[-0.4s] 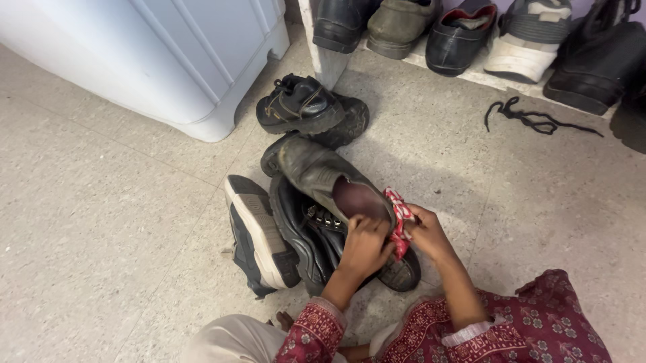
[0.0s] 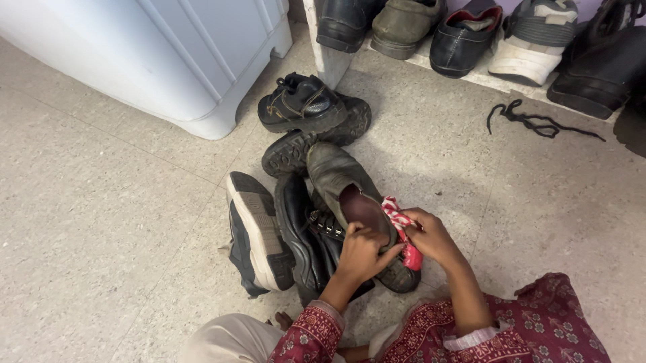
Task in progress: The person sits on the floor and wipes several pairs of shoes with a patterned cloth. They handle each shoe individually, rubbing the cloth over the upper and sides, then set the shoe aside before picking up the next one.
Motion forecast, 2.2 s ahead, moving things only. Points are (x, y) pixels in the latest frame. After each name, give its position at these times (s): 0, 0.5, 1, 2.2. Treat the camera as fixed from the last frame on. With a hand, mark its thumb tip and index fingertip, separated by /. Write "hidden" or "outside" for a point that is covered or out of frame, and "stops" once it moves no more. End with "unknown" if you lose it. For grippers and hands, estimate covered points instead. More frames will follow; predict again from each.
olive green shoe: (350, 196) (405, 204) (372, 208) (373, 201)
red and white patterned cloth: (403, 230) (436, 201) (395, 208) (371, 203)
left hand: (402, 248)/(382, 251) (408, 205)/(396, 206) (364, 232)/(352, 223) (343, 215)/(332, 211)
right hand: (406, 226)/(396, 213) (441, 207)/(432, 189) (402, 220)/(390, 199) (386, 229)/(370, 207)

